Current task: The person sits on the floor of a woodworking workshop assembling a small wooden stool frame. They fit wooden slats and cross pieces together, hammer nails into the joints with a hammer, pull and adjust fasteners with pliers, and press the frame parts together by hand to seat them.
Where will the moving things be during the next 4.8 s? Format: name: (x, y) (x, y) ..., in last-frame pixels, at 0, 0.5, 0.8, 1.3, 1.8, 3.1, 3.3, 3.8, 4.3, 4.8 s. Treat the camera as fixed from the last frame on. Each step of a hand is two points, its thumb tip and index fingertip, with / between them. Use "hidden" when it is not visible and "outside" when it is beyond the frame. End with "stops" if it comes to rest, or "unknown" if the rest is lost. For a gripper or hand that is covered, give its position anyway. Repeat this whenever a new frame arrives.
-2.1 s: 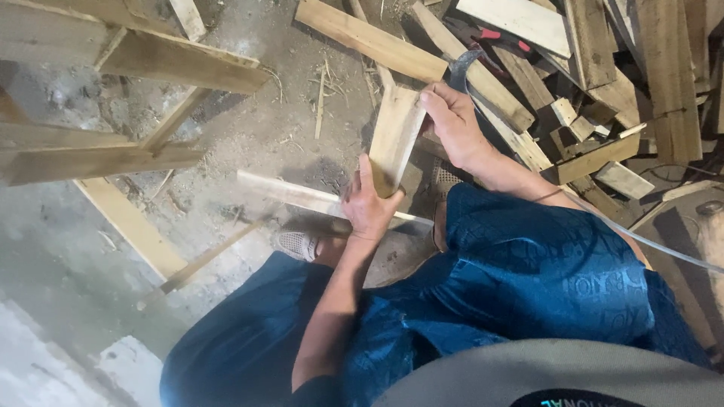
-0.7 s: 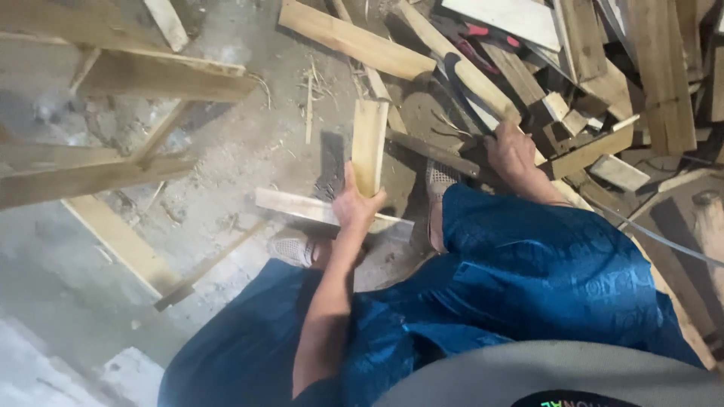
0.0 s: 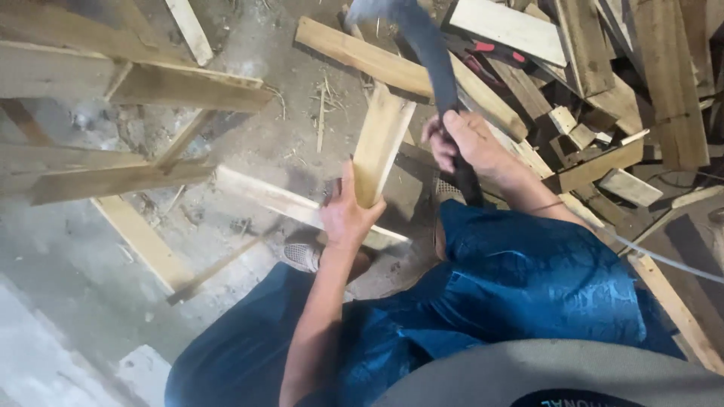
T-shaped wooden slat assembly: (374, 158) (369, 152) (370, 153) (370, 163) (367, 163) (353, 174) (344, 166) (325, 146) (269, 170) (203, 235)
curved dark billhook knife: (443, 90) (427, 100) (425, 100) (405, 114) (444, 72) (459, 144) stops
hammer with dark handle: (419, 155) (419, 155) (419, 155) (419, 155) (419, 155) (382, 182) (384, 188) (308, 341) outside (342, 224)
left hand: (380, 195)/(351, 160) (367, 190)/(340, 150) (368, 191)/(341, 150) (370, 196)/(348, 152) (383, 202)/(348, 165) (369, 203)/(338, 178) (364, 198)/(330, 174) (356, 186)/(321, 165) (323, 205)/(252, 176) (245, 255)/(196, 210)
right hand: (444, 109)/(428, 134) (431, 113)/(423, 156) (429, 115)/(424, 157) (413, 143)/(419, 166) (448, 106)/(465, 94) (420, 169)/(425, 146) (434, 170)/(438, 159) (424, 156)/(432, 128) (333, 145)/(308, 125) (406, 83)/(415, 68)

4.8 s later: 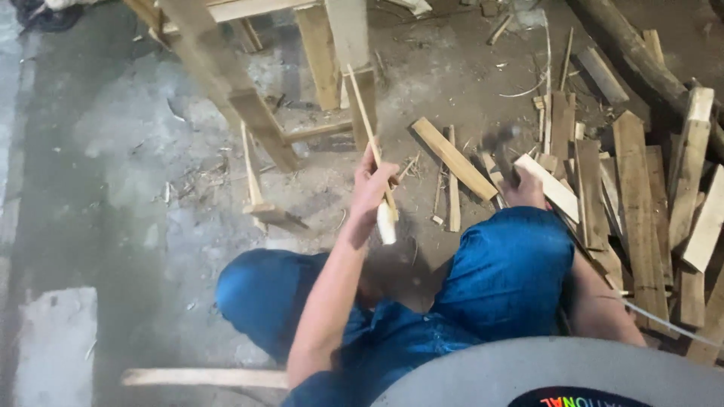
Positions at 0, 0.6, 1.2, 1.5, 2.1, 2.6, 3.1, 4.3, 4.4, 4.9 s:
T-shaped wooden slat assembly: (374, 153) (376, 182) (392, 205) (410, 227) (451, 253) (462, 251) (435, 222) (406, 194) (414, 193) (413, 195)
hammer with dark handle: (509, 170) hidden hidden hidden hidden hidden hidden (528, 248) stops
red and black pliers: (550, 198) (550, 198) (550, 198) (550, 198) (550, 198) (550, 198) (550, 198) (550, 198) (597, 217) (594, 190)
left hand: (397, 176)/(375, 141) (382, 207)/(402, 204) (402, 240)/(408, 195) (422, 255)/(415, 223) (457, 283)/(467, 237) (459, 278)/(465, 250) (430, 156)/(450, 177) (384, 154)/(409, 154) (391, 153)/(416, 156) (391, 155)/(408, 159)
right hand: (500, 176)/(510, 172) (491, 177)/(499, 173) (499, 168)/(505, 164) (452, 176)/(449, 160) (511, 193)/(511, 201) (521, 190)/(520, 196) (461, 144)/(460, 150) (574, 243)/(577, 236) (569, 235)/(571, 229) (575, 212)/(578, 216)

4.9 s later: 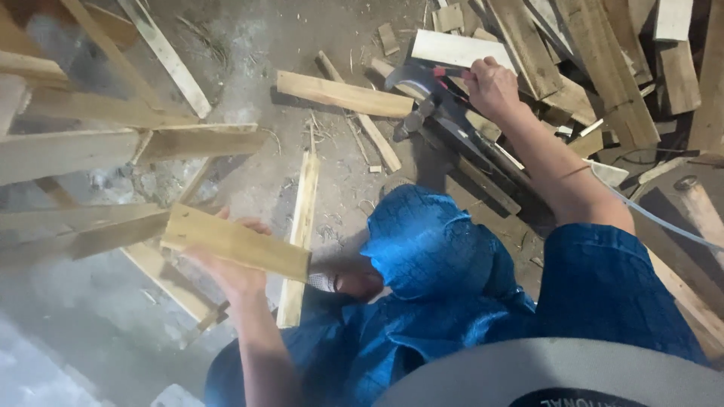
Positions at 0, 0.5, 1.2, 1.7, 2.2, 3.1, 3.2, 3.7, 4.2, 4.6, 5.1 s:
T-shaped wooden slat assembly: (255, 249) (275, 259) (214, 352) (207, 355) (225, 330) (244, 324) (246, 322) (248, 322) (256, 313) (242, 343) (238, 373)
red and black pliers: (450, 77) (442, 154) (183, 356) (167, 368) (183, 355) (176, 366) (173, 372) (171, 379) (165, 372) (193, 335) (202, 353)
left hand: (179, 254)/(225, 207) (225, 247)/(255, 221) (177, 355)/(161, 302) (165, 347)/(151, 321) (182, 314)/(182, 296) (196, 308)/(204, 290) (200, 304)/(207, 286) (190, 301)/(209, 283) (199, 287)/(222, 274) (164, 316)/(202, 307) (170, 347)/(218, 328)
right hand: (471, 76)/(478, 78) (499, 118)/(504, 110) (234, 256)/(237, 264) (213, 305)/(205, 274) (257, 318)/(206, 298) (228, 309)/(222, 299) (226, 315)/(220, 303) (224, 353)/(210, 295) (233, 341)/(203, 298) (254, 310)/(224, 284) (275, 324)/(249, 317)

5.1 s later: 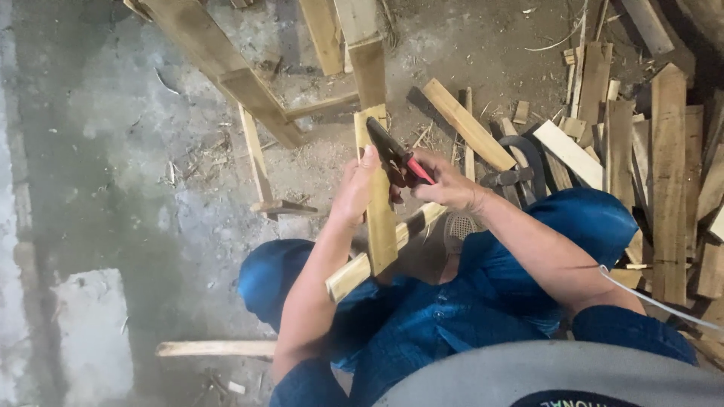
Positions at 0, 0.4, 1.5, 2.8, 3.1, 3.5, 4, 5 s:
T-shaped wooden slat assembly: (379, 206) (389, 206) (380, 199) (388, 207) (389, 207) (387, 207) (388, 209) (359, 196)
red and black pliers: (402, 156) (402, 150) (416, 165) (398, 162) (398, 163) (402, 161) (413, 161) (418, 148)
left hand: (377, 138)/(384, 164) (375, 135)/(389, 166) (359, 139)/(387, 158) (364, 147)/(379, 174) (367, 143)/(383, 174) (369, 147)/(384, 179) (379, 152)/(399, 183) (348, 129)/(364, 140)
right hand: (414, 196)/(402, 177) (413, 180)/(407, 149) (422, 172)/(417, 163) (395, 190)/(404, 160) (392, 196)/(403, 163) (403, 183)/(412, 159) (407, 189)/(417, 190) (415, 161)/(427, 145)

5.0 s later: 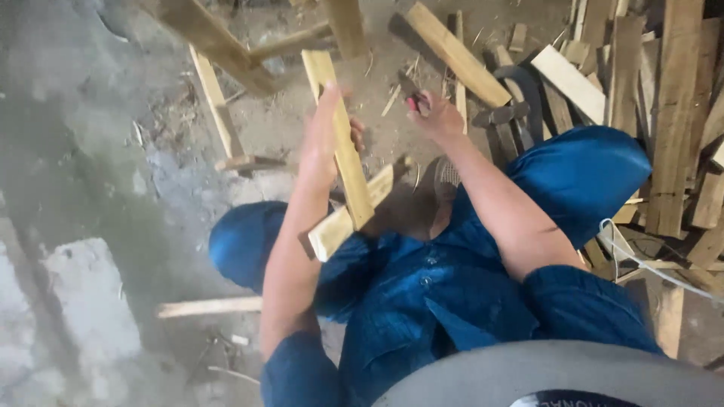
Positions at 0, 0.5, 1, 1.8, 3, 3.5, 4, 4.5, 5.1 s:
T-shaped wooden slat assembly: (346, 158) (357, 140) (366, 135) (393, 109) (366, 61) (363, 66) (358, 63) (359, 71) (361, 74)
red and black pliers: (414, 97) (425, 133) (411, 137) stops
left hand: (327, 82)/(348, 93) (355, 65)/(359, 88) (367, 58)/(363, 79) (345, 52)/(314, 43) (349, 7)/outside (351, 1)/outside (351, 12)/outside (348, 11)/outside (352, 3)/outside
right hand: (411, 113)/(424, 93) (423, 149)/(433, 128) (369, 106)/(366, 103) (405, 96)/(387, 117) (369, 60)/(366, 57) (363, 65)/(361, 59) (354, 66)/(358, 56) (349, 80)/(361, 53) (349, 83)/(365, 56)

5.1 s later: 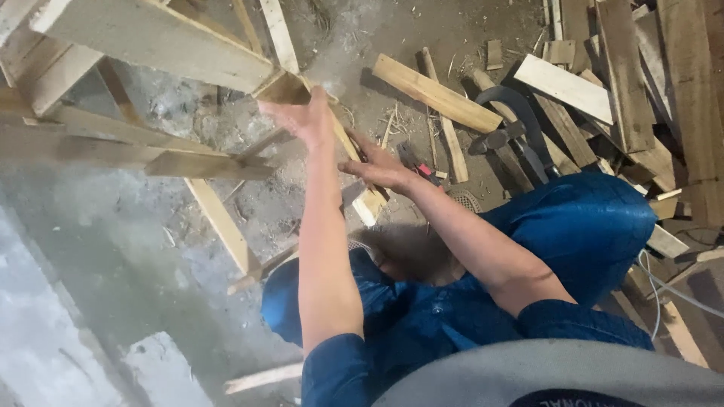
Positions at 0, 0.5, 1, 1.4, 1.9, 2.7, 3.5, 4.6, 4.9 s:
T-shaped wooden slat assembly: (348, 147) (356, 156) (348, 152) (344, 145) (342, 134) (352, 116) (349, 125) (338, 123) (333, 133)
flat tan wooden slat: (437, 94) (437, 94) (437, 94) (437, 94) (437, 94) (437, 94) (423, 66) (469, 30) (469, 30)
narrow wooden stick: (446, 121) (446, 121) (446, 121) (446, 121) (446, 121) (446, 121) (446, 121) (428, 83) (419, 89)
left hand: (317, 85)/(254, 94) (320, 89)/(268, 94) (312, 86)/(254, 90) (311, 85)/(261, 82) (309, 75)/(250, 86) (317, 65)/(278, 57) (313, 78)/(273, 68) (307, 64)/(251, 71) (300, 76)/(248, 72)
right hand: (340, 169)/(346, 130) (341, 130)/(354, 115) unknown

